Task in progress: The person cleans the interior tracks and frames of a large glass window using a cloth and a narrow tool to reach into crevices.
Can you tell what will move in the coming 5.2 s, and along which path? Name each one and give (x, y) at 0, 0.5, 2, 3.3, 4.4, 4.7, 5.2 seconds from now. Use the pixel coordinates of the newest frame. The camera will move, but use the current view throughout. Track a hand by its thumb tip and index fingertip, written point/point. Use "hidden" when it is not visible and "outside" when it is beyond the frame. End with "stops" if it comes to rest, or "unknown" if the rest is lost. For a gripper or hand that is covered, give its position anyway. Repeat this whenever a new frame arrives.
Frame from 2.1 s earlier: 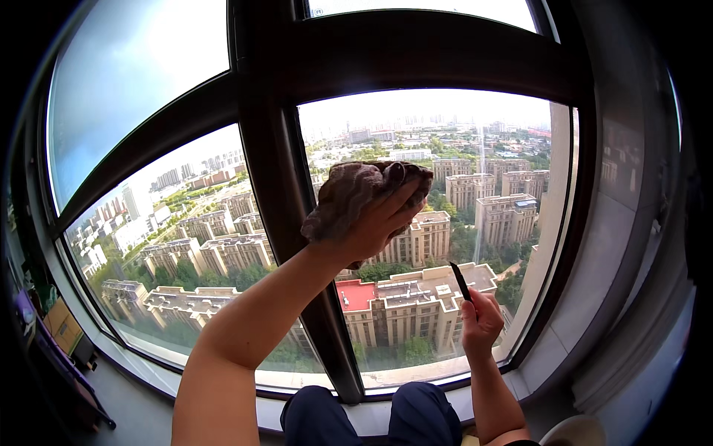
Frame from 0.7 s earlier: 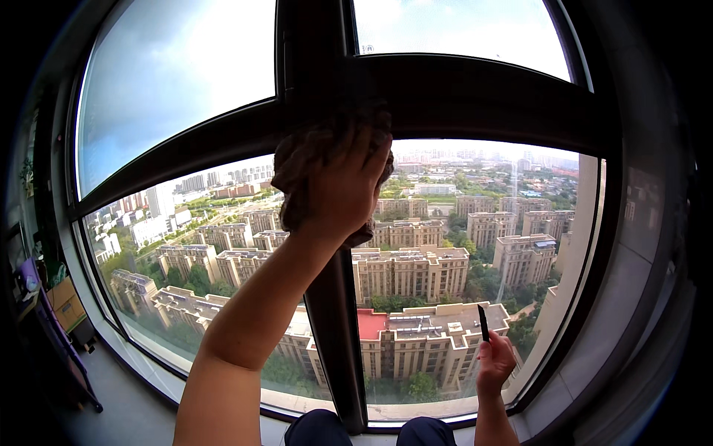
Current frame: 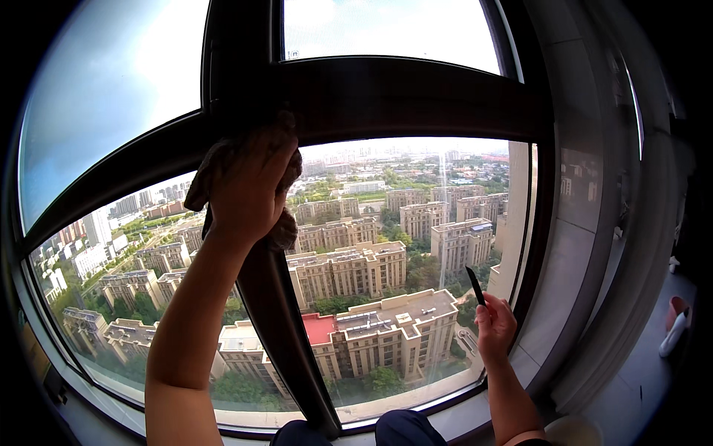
brown zigzag-patterned cloth: (239, 176) (283, 140) (254, 171) (293, 159) (505, 121) (506, 120) (411, 115)
narrow black utility knife: (476, 287) (492, 155) (437, 129) (512, 154) (504, 302) (506, 301) (494, 302)
left hand: (281, 176)/(293, 141) (323, 143)/(342, 105) (298, 176)/(318, 137) (329, 166)/(353, 134) (532, 150)/(539, 134) (529, 149)/(536, 134) (436, 144)/(455, 122)
right hand: (479, 308)/(482, 296) (495, 189)/(496, 172) (437, 156)/(443, 138) (507, 179)/(513, 165) (498, 320)/(502, 309) (499, 318)/(504, 308) (488, 323)/(492, 311)

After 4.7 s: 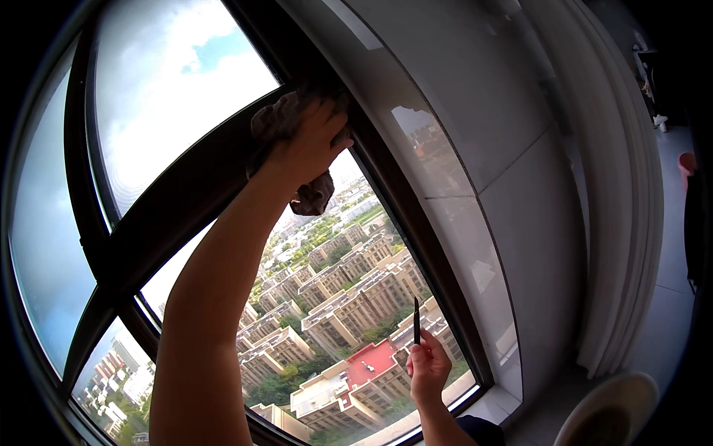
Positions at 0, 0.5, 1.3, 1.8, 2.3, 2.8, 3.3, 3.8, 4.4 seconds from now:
brown zigzag-patterned cloth: (290, 136) (176, 224) (117, 327) (111, 296) (123, 319) (150, 283) (122, 317) (135, 323) (163, 354)
narrow black utility knife: (417, 322) (393, 333) (362, 341) (357, 346) (342, 358) (340, 367) (355, 383) (401, 402) outside
left hand: (344, 141)/(343, 118) (219, 225)/(218, 196) (118, 300)/(111, 287) (123, 278)/(101, 257) (140, 293)/(125, 277) (173, 271)/(159, 250) (135, 296)/(124, 279) (140, 299)/(116, 282) (169, 336)/(139, 323)
right hand: (413, 347)/(419, 330) (391, 359)/(395, 343) (365, 364)/(367, 347) (362, 368)/(364, 352) (348, 379)/(349, 364) (346, 387)/(347, 371) (361, 407)/(362, 390) (404, 428)/(407, 411) outside

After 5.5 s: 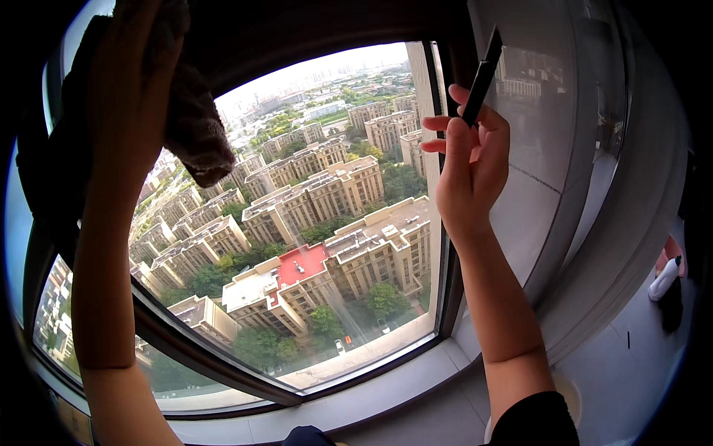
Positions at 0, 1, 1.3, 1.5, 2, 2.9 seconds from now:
brown zigzag-patterned cloth: (167, 95) (364, 27) (343, 49) (388, 42) (415, 35) (375, 44)
narrow black utility knife: (481, 83) (682, 286) (684, 179) (670, 150) (593, 48) hidden
left hand: (171, 31)/outside (443, 28)/outside (421, 47)/(426, 20) (451, 30)/(447, 5) (476, 15)/(468, 5) (463, 44)/(458, 31)

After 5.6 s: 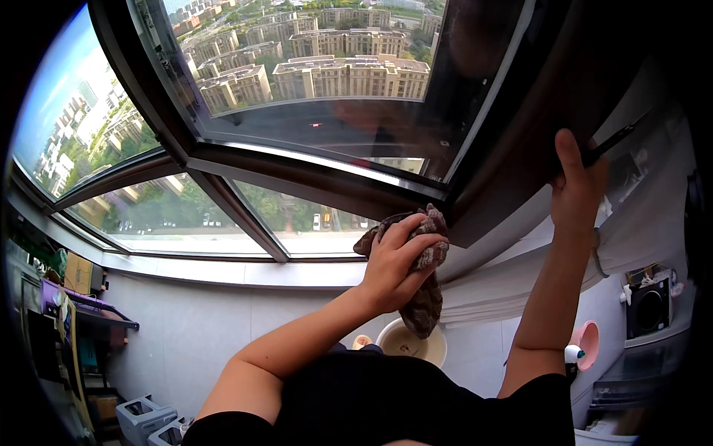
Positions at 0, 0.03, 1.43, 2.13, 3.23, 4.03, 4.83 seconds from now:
brown zigzag-patterned cloth: (414, 262) (412, 265) (359, 281) (274, 304) outside (237, 406) hidden
narrow black utility knife: (610, 142) (611, 145) (615, 273) (516, 360) (254, 364) (220, 374) hidden
dark-framed hinged window sash: (323, 78) (322, 79) (330, 127) (244, 132) (101, 310) (113, 335) (113, 335)
left hand: (424, 261)/(439, 238) (420, 258)/(434, 237) (398, 287)/(371, 258) (259, 282)/(236, 257) outside/(120, 445) (191, 429)/(210, 397) unknown
right hand: (559, 127)/(555, 124) (557, 131)/(553, 126) (551, 289)/(548, 230) (450, 397)/(420, 318) (247, 391)/(234, 382) (234, 408)/(222, 392) unknown

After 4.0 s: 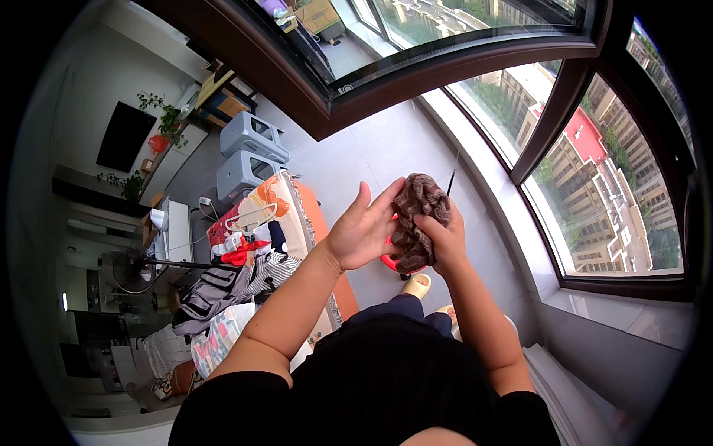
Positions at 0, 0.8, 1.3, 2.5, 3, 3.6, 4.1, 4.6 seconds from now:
brown zigzag-patterned cloth: (419, 217) (164, 18) (262, 11) hidden hidden hidden outside hidden
narrow black utility knife: (451, 182) outside hidden hidden hidden hidden hidden outside
left hand: (360, 176)/(409, 182) (141, 22)/outside (295, 16)/(240, 1) unknown
right hand: (419, 217)/(421, 193) outside outside unknown

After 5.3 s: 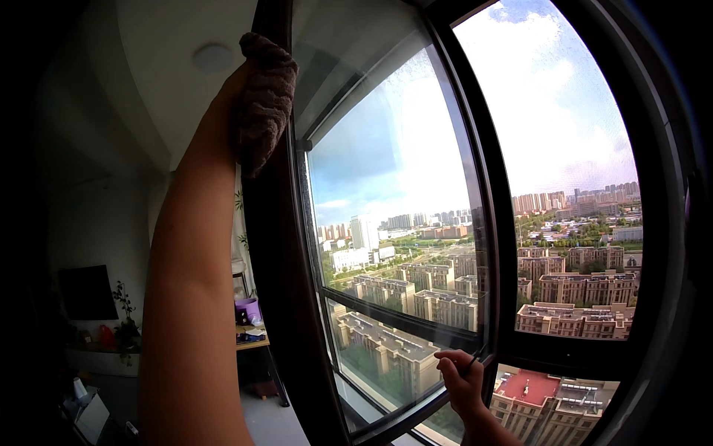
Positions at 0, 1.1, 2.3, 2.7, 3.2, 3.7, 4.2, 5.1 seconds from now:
brown zigzag-patterned cloth: (265, 100) (310, 359) outside (319, 406) outside outside outside (426, 379)
narrow black utility knife: (470, 363) (483, 396) (439, 430) (456, 426) (440, 437) (445, 439) outside (441, 367)
dark-framed hinged window sash: (390, 217) (417, 314) (403, 336) (416, 333) (399, 345) (412, 337) (400, 360) (364, 338)
left hand: (275, 58)/(258, 59) (297, 286)/(255, 241) (344, 442)/(299, 412) (316, 385)/(271, 349) (325, 431)/(296, 406) outside/(336, 445) outside (274, 416)/(285, 407)
right hand: (442, 360)/(436, 356) (454, 398)/(442, 396) (412, 435)/(405, 435) (429, 432)/(419, 433) (416, 441)/(408, 445) (422, 443)/outside outside (433, 367)/(443, 355)

